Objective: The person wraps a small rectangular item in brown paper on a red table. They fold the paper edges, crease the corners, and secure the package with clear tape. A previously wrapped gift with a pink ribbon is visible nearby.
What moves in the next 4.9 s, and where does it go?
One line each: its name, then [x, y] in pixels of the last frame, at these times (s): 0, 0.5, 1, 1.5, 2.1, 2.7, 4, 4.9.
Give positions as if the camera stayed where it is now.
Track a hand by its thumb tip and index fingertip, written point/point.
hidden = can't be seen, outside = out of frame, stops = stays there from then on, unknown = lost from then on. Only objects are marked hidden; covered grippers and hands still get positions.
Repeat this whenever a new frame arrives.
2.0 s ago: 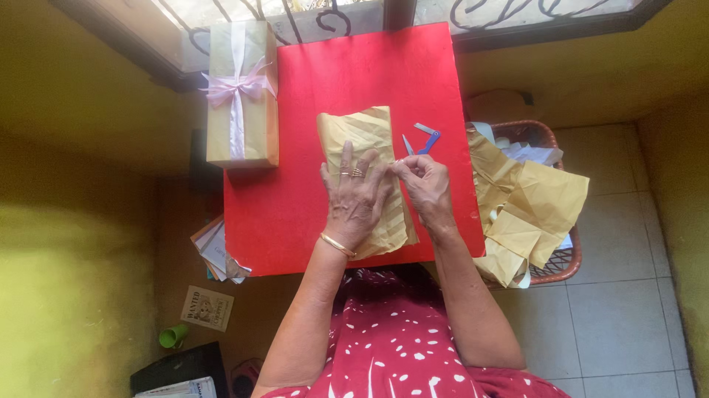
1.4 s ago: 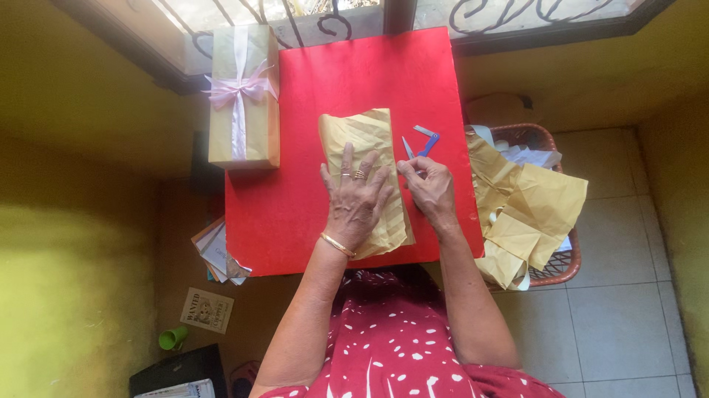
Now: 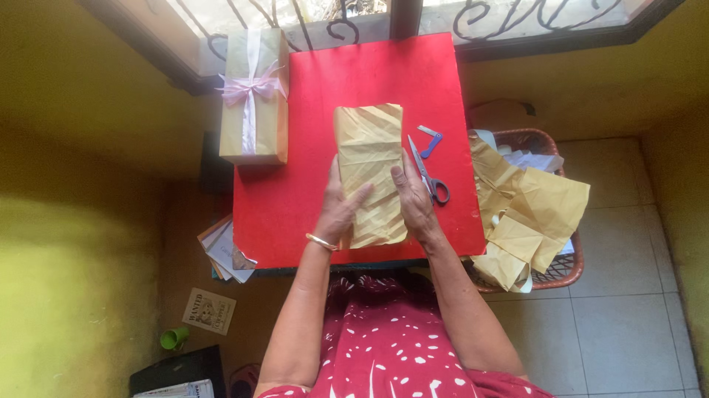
small package in creased brown paper: [371, 175] [370, 172] [375, 186] [376, 185] [375, 181] [380, 188] [382, 204] [383, 211]
left hand: [372, 187]/[345, 155] [371, 176]/[344, 138] [382, 182]/[372, 146] [375, 179]/[374, 147] [372, 164]/[336, 122] [380, 173]/[338, 134] [373, 168]/[365, 161] [372, 168]/[364, 155]
right hand: [398, 168]/[404, 150] [410, 156]/[406, 135] [384, 153]/[385, 135] [406, 157]/[412, 139] [406, 150]/[396, 142] [408, 147]/[393, 154] [398, 144]/[387, 149] [401, 153]/[391, 153]

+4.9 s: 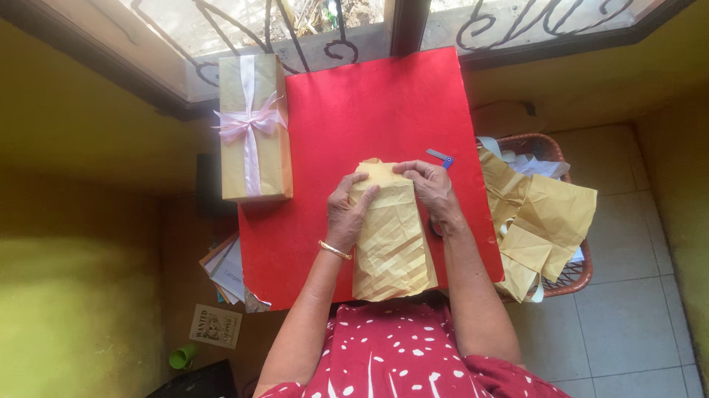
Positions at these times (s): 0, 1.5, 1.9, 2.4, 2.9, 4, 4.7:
small package in creased brown paper: [391, 231] [388, 222] [387, 223] [387, 224] [386, 222] stops
left hand: [378, 188]/[369, 175] [345, 169]/[350, 154] [364, 165]/[367, 157] [352, 160]/[354, 156] [348, 161]/[344, 142] [369, 187]/[382, 176] [381, 197]/[395, 191]
right hand: [406, 171]/[395, 170] [404, 160]/[397, 147] [382, 164]/[376, 158] [391, 167]/[388, 156] [394, 174]/[384, 159] [406, 152]/[393, 147] [397, 149]/[393, 139]

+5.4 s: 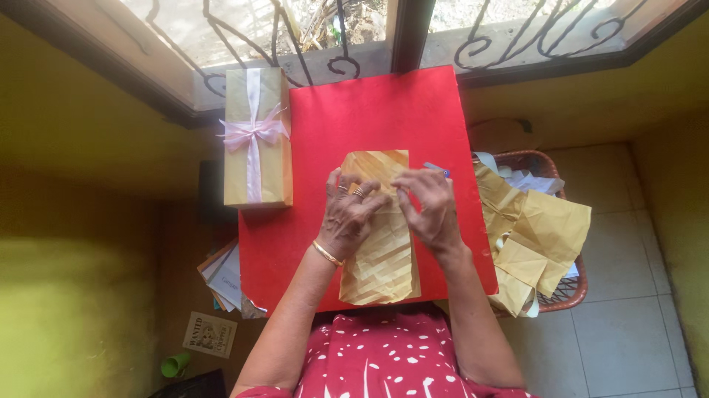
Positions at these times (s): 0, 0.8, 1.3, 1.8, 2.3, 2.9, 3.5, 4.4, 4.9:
left hand: [370, 210]/[387, 198] [370, 199]/[376, 186] [365, 205]/[376, 187] [366, 204]/[377, 185] [367, 202]/[378, 185] [361, 206]/[379, 186] [368, 207]/[379, 186] [369, 199]/[378, 191] [369, 197]/[376, 194]
right hand: [400, 192]/[396, 182] [385, 190]/[380, 176] [350, 159]/[353, 151] [346, 154]/[340, 145] [366, 144]/[361, 132] [396, 171]/[425, 164] [386, 183]/[383, 172] [416, 190]/[403, 185] [416, 184]/[396, 190]

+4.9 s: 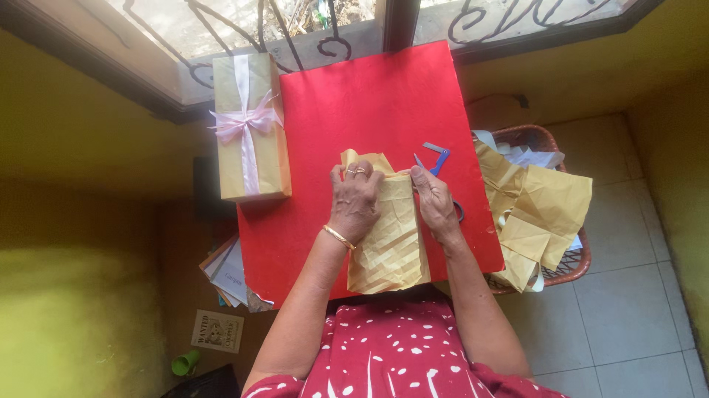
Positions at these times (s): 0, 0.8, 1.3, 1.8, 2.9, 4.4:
left hand: [371, 186]/[378, 182] [372, 187]/[375, 166] [371, 187]/[379, 178] [375, 186]/[379, 183] [363, 186]/[349, 178] [369, 201]/[362, 182]
right hand: [419, 170]/[398, 177] [393, 176]/[404, 174] [376, 159]/[380, 156] [395, 171]/[401, 174] [385, 195]/[384, 189] [384, 197]/[379, 192]

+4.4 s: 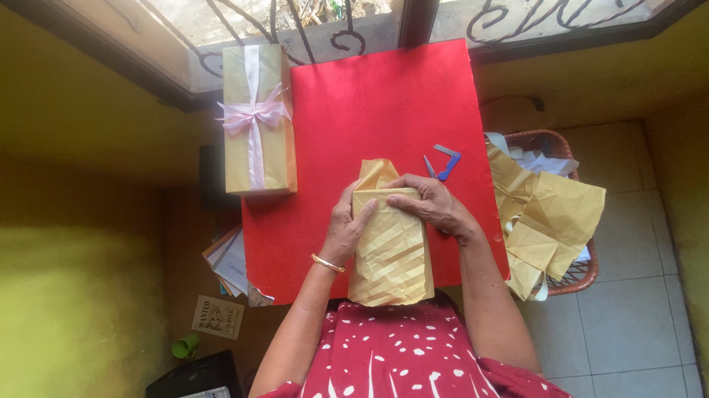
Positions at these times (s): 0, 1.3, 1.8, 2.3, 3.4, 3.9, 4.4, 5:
small package in creased brown paper: [390, 235] [390, 245] [391, 246] [390, 247] [390, 251] [387, 252] [381, 254] [378, 208]
left hand: [375, 202]/[368, 181] [380, 211]/[384, 198] [379, 212]/[384, 198] [379, 213]/[384, 201] [381, 218]/[387, 206] [378, 218]/[376, 209] [375, 216]/[363, 206] [368, 168]/[357, 167]
right hand: [390, 199]/[386, 193] [398, 194]/[395, 175] [397, 197]/[402, 182] [376, 166]/[401, 164] [412, 225]/[405, 191] [400, 216]/[406, 190] [405, 224]/[402, 206] [393, 173]/[388, 163]

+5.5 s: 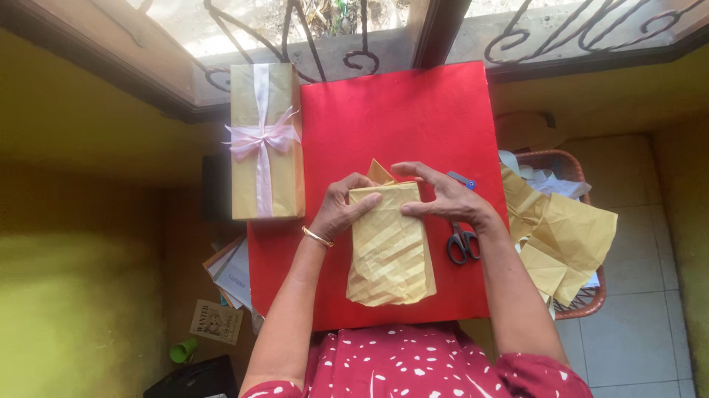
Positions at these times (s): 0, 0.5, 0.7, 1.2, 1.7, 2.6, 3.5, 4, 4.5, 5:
small package in creased brown paper: [389, 237] [388, 236] [389, 234] [389, 238] [388, 240] [385, 255] [385, 285] [385, 311] [384, 291] [386, 228]
left hand: [379, 198]/[376, 191] [379, 197]/[375, 191] [381, 197]/[374, 192] [382, 200]/[375, 192] [383, 202]/[368, 191] [381, 209]/[378, 205] [381, 256]/[369, 229] [382, 291]/[374, 266] [385, 265]/[376, 241] [386, 225]/[376, 195]
right hand: [403, 213]/[395, 170] [401, 208]/[387, 161] [397, 153]/[393, 152] [380, 175]/[382, 173] [381, 181]/[381, 183] [397, 222]/[394, 200] [395, 253]/[401, 229] [397, 286]/[395, 267] [400, 262]/[394, 239] [403, 224]/[400, 184]

